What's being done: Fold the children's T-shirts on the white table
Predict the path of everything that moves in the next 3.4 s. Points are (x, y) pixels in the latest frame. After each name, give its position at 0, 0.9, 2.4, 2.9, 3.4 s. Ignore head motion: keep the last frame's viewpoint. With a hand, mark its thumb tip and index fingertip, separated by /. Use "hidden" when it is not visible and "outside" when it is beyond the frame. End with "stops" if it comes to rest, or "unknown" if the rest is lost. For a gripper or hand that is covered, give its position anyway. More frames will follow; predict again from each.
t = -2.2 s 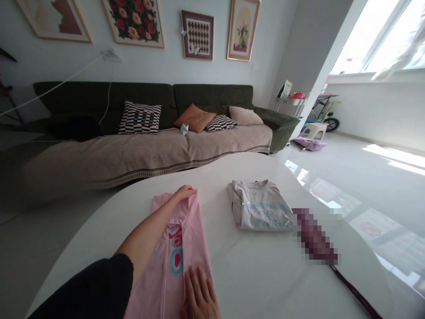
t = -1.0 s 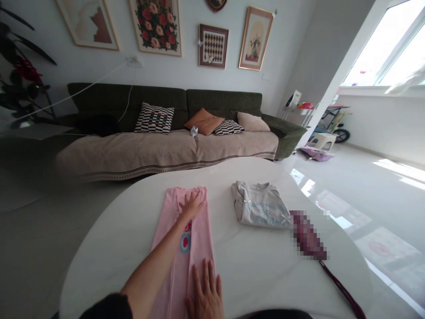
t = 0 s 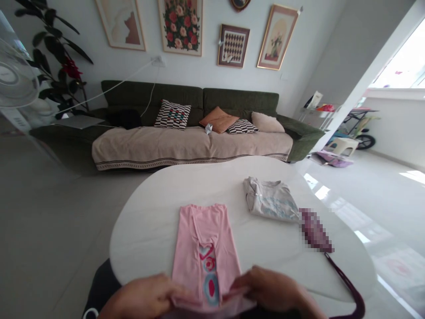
pink T-shirt: (207, 261) (206, 240) (202, 238) (199, 239) (252, 216)
left hand: (170, 297)/(182, 300) (185, 210)/(185, 209) (198, 221)/(196, 209) (180, 234)/(172, 224) (238, 206)/(234, 196)

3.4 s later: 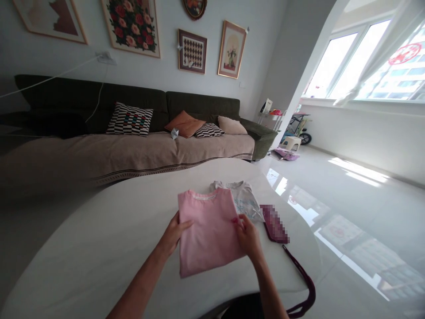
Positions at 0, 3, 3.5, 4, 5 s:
pink T-shirt: (209, 230) (154, 228) stops
white T-shirt with navy trim: hidden hidden (175, 156) (222, 216) (59, 244)

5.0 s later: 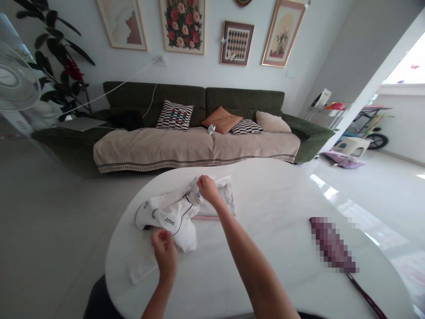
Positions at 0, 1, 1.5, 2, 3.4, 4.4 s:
pink T-shirt: (207, 218) (209, 198) (210, 184) (146, 239) (159, 266) (159, 266)
light grey T-shirt with blue lettering: (224, 197) (190, 190) (268, 278) (256, 278) (231, 233) outside
white T-shirt with navy trim: (169, 217) (189, 201) stops

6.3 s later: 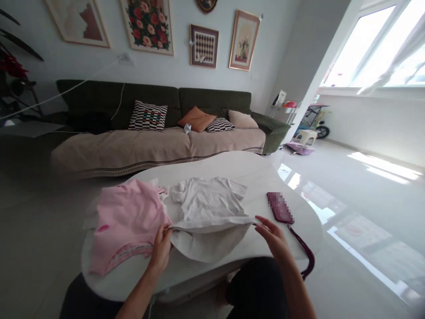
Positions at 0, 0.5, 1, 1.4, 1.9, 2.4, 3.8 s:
light grey T-shirt with blue lettering: (210, 213) (210, 212) (209, 214) (208, 216) (221, 183) (227, 226) (215, 215)
right hand: (258, 226)/(255, 219) (259, 218)/(256, 218) (258, 216)/(254, 216) (255, 220)/(251, 216) (308, 155)/(297, 144) (286, 146)/(283, 146) (229, 225)/(228, 213)

